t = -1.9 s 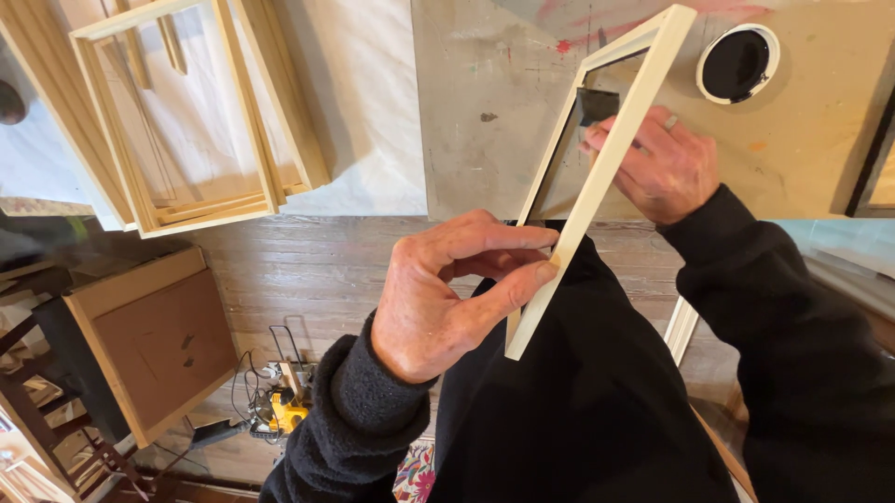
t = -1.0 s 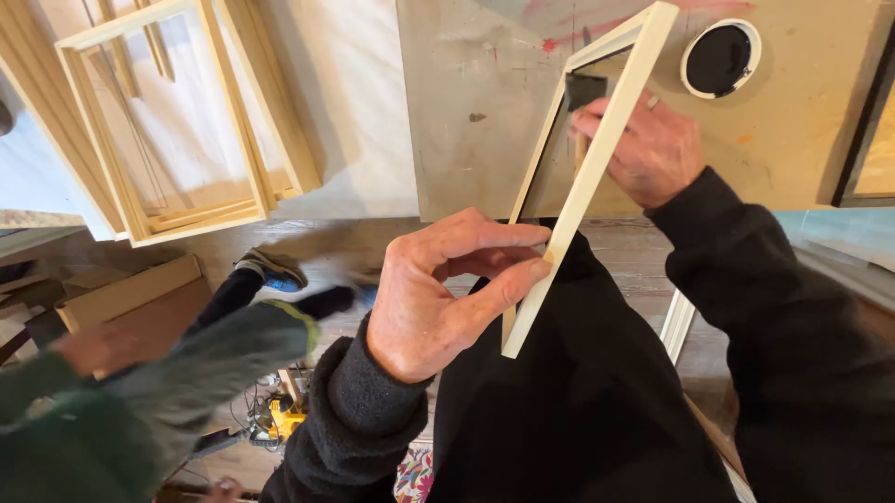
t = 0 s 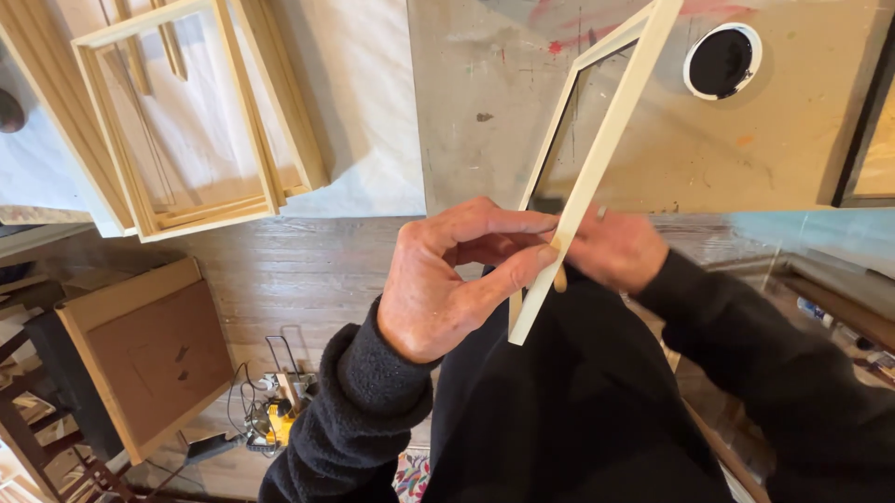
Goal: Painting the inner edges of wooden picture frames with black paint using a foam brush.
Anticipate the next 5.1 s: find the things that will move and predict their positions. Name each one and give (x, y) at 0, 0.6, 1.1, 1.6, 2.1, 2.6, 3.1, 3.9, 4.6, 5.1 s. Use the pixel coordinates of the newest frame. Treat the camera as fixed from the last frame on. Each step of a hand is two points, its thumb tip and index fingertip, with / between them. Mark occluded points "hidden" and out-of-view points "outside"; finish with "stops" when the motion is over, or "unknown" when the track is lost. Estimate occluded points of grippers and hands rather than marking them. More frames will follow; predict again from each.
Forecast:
light wooden picture frame: (587, 156) (587, 202) (570, 211) (586, 198) (616, 199) (623, 213) (629, 206) (611, 214) stops
foam brush with wooden handle: (554, 238) (843, 93) (755, 71) outside (800, 72) (819, 76) (840, 89) (720, 333) (702, 327) (726, 303)
left hand: (542, 260)/(548, 224) (549, 281)/(554, 247) (495, 340)/(500, 317) (519, 340)/(522, 331) (548, 347)/(550, 336) (556, 349)/(562, 340) (568, 349)/(575, 342) (571, 346)/(574, 339) stops
right hand: (575, 242)/(555, 231) (752, 96)/(852, 19) (644, 89)/(728, 19) (885, 54)/outside (800, 66)/(812, 69) (835, 56)/(834, 58) (889, 63)/(859, 88) (691, 346)/(684, 321) (677, 349)/(671, 322) (699, 318)/(686, 298)

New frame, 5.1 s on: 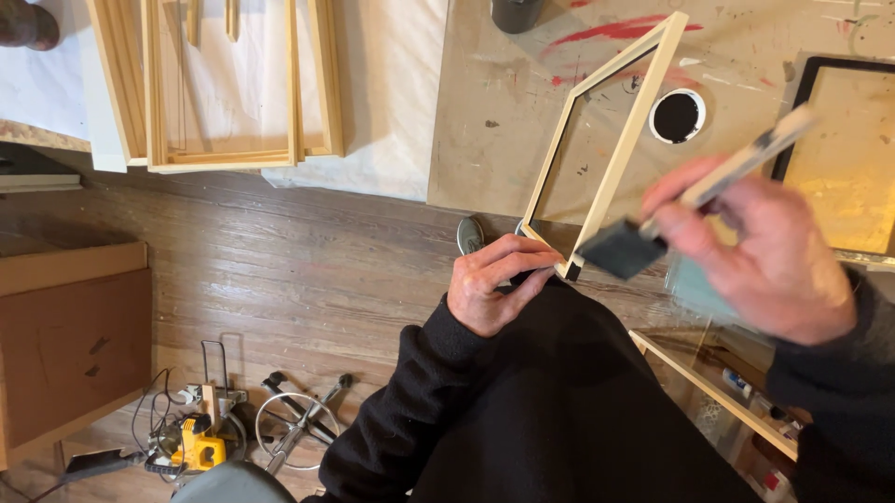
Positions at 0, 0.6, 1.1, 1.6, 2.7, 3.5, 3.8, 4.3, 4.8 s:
light wooden picture frame: (596, 148) (596, 146) (595, 145) (596, 146) (596, 148) (593, 153) (595, 155) (599, 153) (640, 162)
foam brush with wooden handle: (678, 207) (697, 125) (739, 7) (781, 47) (659, 235) (817, 8) outside outside outside
left hand: (548, 271)/(553, 256) (548, 270)/(554, 256) (549, 270)/(553, 255) (548, 268)/(553, 254) (541, 269)/(546, 252) (536, 269)/(543, 254) (535, 268)/(541, 255) (541, 268)/(547, 255) (673, 99)/(687, 73)
right hand: (659, 217)/(649, 209) (682, 140)/(681, 129) outside/(740, 13) (819, 27)/(791, 49) (635, 257)/(633, 238) outside/(830, 23) outside/(853, 14) outside outside

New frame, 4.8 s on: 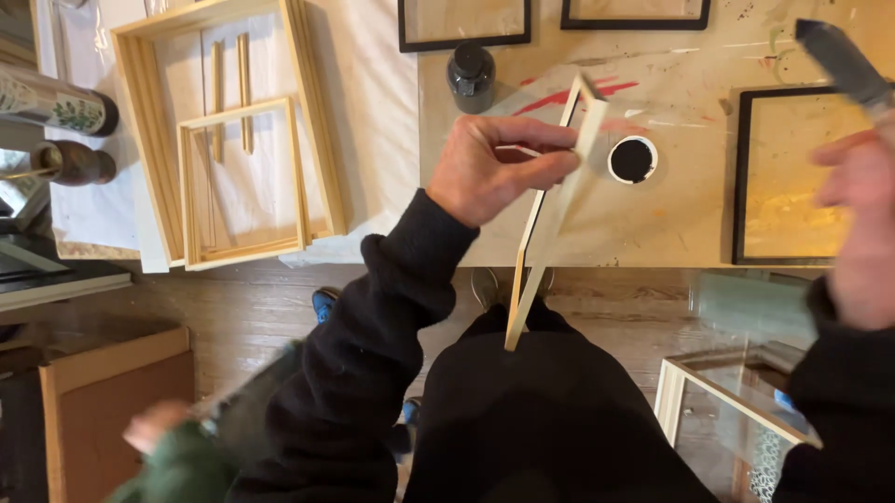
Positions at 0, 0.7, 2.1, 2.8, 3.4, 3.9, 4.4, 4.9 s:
light wooden picture frame: (555, 210) (555, 204) (543, 208) (545, 206) (541, 206) (540, 203) stops
foam brush with wooden handle: (870, 95) (630, 118) (593, 222) (584, 373) (638, 277) (603, 260) (597, 259) (605, 270)
left hand: (567, 159)/(577, 137) (569, 132)/(570, 120) (532, 326)/(531, 312) (536, 323)/(534, 308) (531, 320)/(529, 306) stops
right hand: (843, 176)/(835, 177) (559, 196)/(626, 116) (590, 242)/(581, 217) (603, 384)/(572, 355) (635, 287)/(630, 272) (589, 272)/(588, 258) (590, 271)/(589, 261) (595, 267)/(596, 257)

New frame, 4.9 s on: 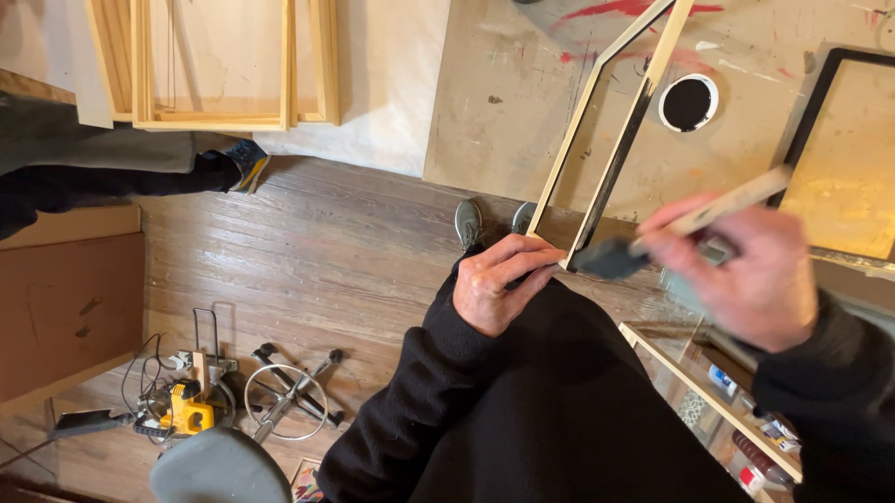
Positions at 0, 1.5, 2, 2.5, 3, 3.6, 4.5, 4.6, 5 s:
foam brush with wooden handle: (671, 231) (713, 75) outside outside outside outside (770, 35) (758, 28) (761, 32)
right hand: (662, 225)/(661, 214) (703, 70)/(715, 63) outside outside outside outside (751, 73)/(762, 42) (730, 40)/(754, 3) (726, 60)/(741, 34)

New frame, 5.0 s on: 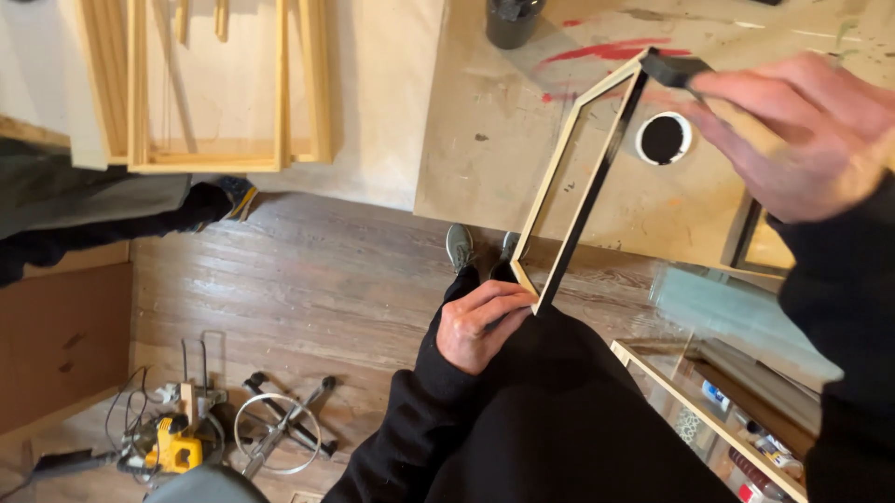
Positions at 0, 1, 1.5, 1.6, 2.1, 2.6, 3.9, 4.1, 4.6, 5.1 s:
light wooden picture frame: (578, 180) (588, 177) (587, 176) (587, 178) (585, 176) (585, 172) (591, 184) (598, 159) (653, 127) (648, 125)
foam brush with wooden handle: (720, 103) (669, 196) (628, 288) (602, 362) (586, 393) (594, 405) (845, 11) (839, 165) (754, 146) (814, 80)
left hand: (526, 313)/(531, 298) (529, 310)/(533, 296) (532, 309)/(534, 296) (533, 309)/(535, 296) (532, 307)/(535, 292) (532, 308)/(533, 293) (538, 316)/(543, 301) (553, 300)/(558, 280) (606, 252)/(619, 226) (577, 270)/(583, 246)
right hand: (691, 125)/(702, 105) (659, 197)/(669, 178) (622, 292)/(621, 270) (599, 353)/(594, 327) (587, 385)/(581, 362) (591, 392)/(587, 371) outside/(860, 104) (808, 203)/(852, 174) (625, 244)/(765, 140) (651, 194)/(825, 74)

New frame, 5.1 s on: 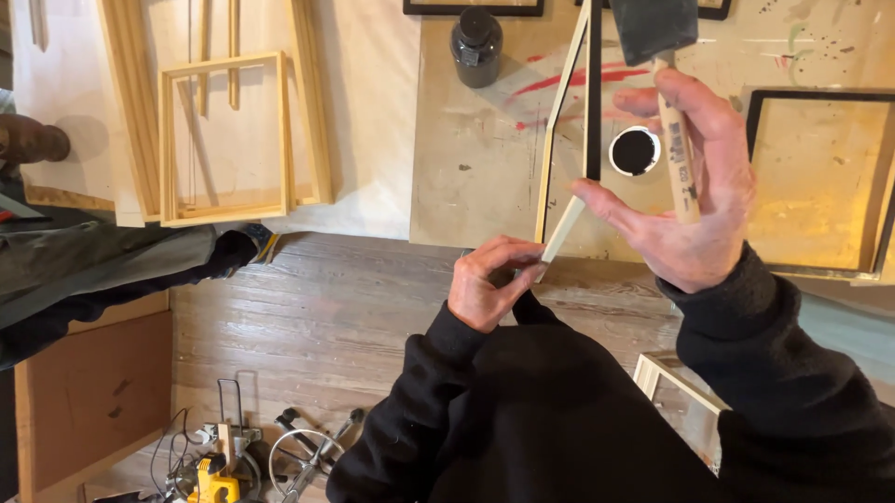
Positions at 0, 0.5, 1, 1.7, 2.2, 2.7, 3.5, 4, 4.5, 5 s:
light wooden picture frame: (571, 140) (569, 124) (560, 129) (589, 122) (449, 225) (455, 258) (477, 251) (476, 262) (470, 262) (468, 260)
foam brush with wooden handle: (668, 91) (664, 52) (651, 44) outside (705, 130) (684, 131) (695, 243) (569, 351) (578, 370) (574, 373)
left hand: (543, 273)/(544, 251) (538, 259)/(539, 244) (525, 272)/(523, 254) (551, 259)/(556, 242) (476, 374)/(464, 371) (467, 383)/(455, 375) (488, 378)/(485, 375) (475, 395)/(470, 388) stops
right hand: (573, 196)/(669, 86) (576, 157)/(666, 39) (557, 147)/(647, 21) (766, 61)/outside (698, 132)/(702, 129) (680, 129)/(686, 128) (713, 230)/(706, 220) (547, 371)/(546, 344) (550, 389)/(549, 362) (548, 395)/(544, 366)

